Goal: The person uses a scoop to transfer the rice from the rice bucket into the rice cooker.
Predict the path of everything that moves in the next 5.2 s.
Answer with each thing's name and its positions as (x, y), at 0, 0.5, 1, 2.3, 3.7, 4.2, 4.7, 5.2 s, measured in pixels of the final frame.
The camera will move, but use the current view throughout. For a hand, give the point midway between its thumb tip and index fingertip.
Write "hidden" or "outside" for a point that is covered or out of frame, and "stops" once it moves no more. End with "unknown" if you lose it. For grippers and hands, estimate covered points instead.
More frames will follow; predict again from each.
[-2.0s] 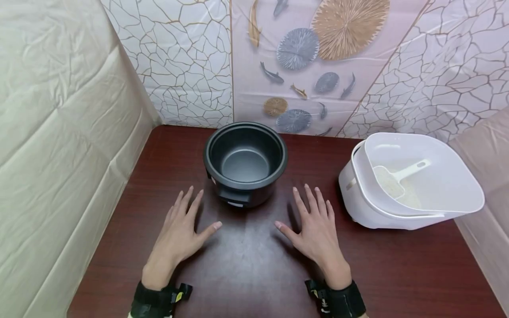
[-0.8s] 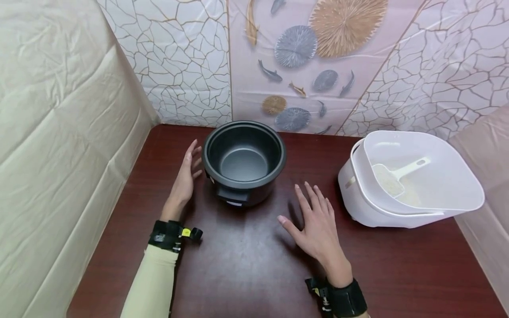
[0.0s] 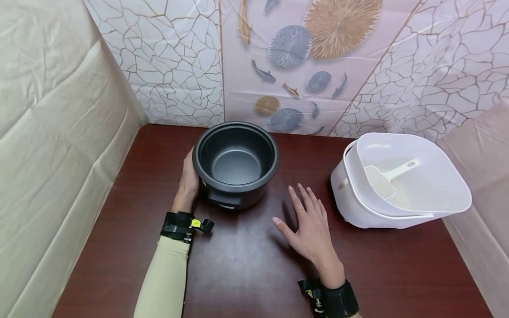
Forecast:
right hand: (287, 203) (289, 205) (288, 207) (292, 204) (380, 149) (399, 132) (397, 130) (392, 142)

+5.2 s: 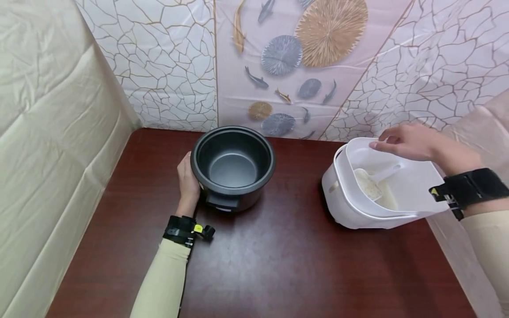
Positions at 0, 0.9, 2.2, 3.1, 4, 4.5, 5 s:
right hand: (378, 145) (373, 170) (377, 172) (380, 176) unknown

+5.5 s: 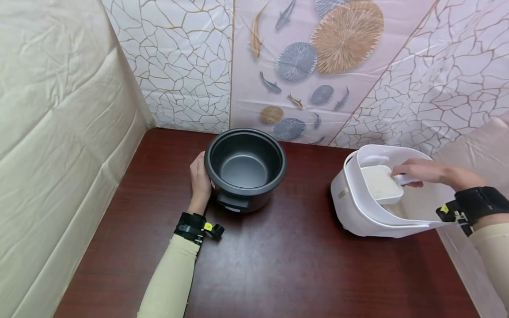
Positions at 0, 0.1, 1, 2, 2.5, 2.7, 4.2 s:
white plastic rice scoop: (387, 184) (387, 183) (392, 177) (400, 177) (401, 177) (402, 177) (407, 169)
right hand: (402, 178) (401, 177) (411, 175) (429, 174) (430, 173) (428, 173) (430, 166)

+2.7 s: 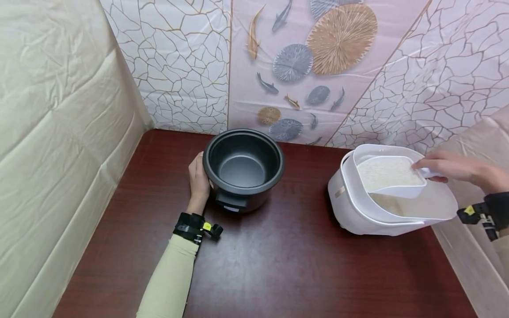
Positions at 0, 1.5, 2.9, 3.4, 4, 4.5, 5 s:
white plastic rice scoop: (397, 176) (402, 168) (398, 157) (388, 154) (371, 151) (360, 148) (350, 146)
right hand: (422, 171) (424, 164) (421, 154) (409, 150) (390, 145) (380, 141) (369, 138)

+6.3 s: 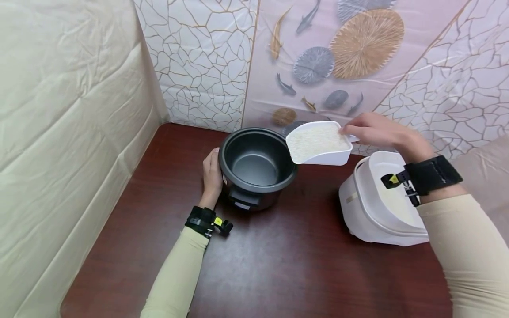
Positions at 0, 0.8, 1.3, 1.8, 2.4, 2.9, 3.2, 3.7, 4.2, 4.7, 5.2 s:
white plastic rice scoop: (324, 143) (290, 143) (273, 145) (263, 154) (258, 161) stops
left hand: (228, 154) (228, 154) (228, 153) (228, 153) (227, 152) (227, 153) (229, 151) (227, 153) (230, 149) (229, 139) (235, 139)
right hand: (345, 135) (313, 134) (297, 135) (286, 143) (280, 148) (275, 152) (278, 152) stops

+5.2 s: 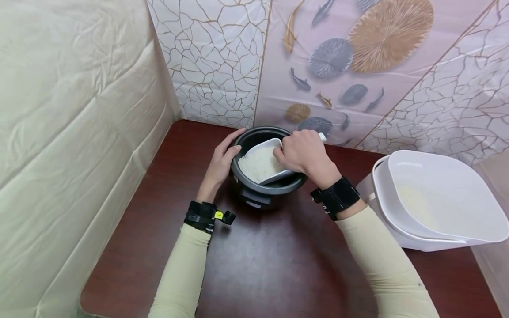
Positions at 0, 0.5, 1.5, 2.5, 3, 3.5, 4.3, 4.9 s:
white plastic rice scoop: (268, 159) (269, 158) (273, 150) (272, 136) (270, 135) (272, 135) (277, 133) (281, 131)
right hand: (292, 151) (292, 150) (286, 131) (287, 120) (287, 120) (289, 121) (296, 118) (300, 120)

